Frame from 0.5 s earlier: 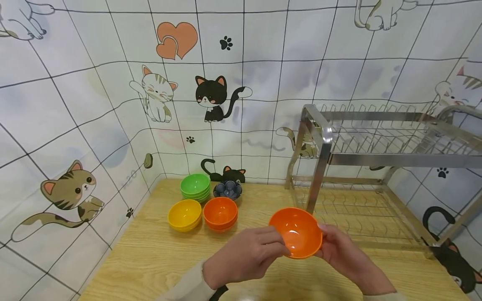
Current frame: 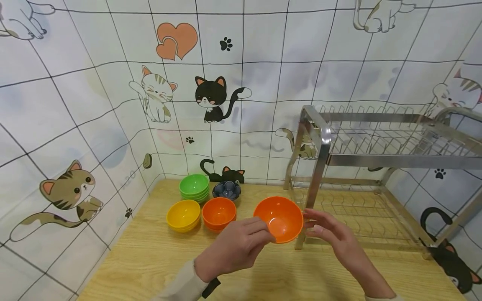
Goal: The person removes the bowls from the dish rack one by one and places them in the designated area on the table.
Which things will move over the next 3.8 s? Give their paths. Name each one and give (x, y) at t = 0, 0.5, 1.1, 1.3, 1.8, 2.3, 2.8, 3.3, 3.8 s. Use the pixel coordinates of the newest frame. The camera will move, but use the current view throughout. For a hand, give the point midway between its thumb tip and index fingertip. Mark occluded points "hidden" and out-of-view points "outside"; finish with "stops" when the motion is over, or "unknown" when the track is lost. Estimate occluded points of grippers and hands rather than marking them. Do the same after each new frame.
orange plastic bowl: (279, 220) (247, 199) (220, 195) (217, 197) (218, 203) (219, 207) stops
left hand: (275, 243) (248, 220) (225, 212) (222, 214) (221, 221) (222, 224) (222, 225) (223, 218) unknown
right hand: (312, 218) (320, 208) (317, 186) stops

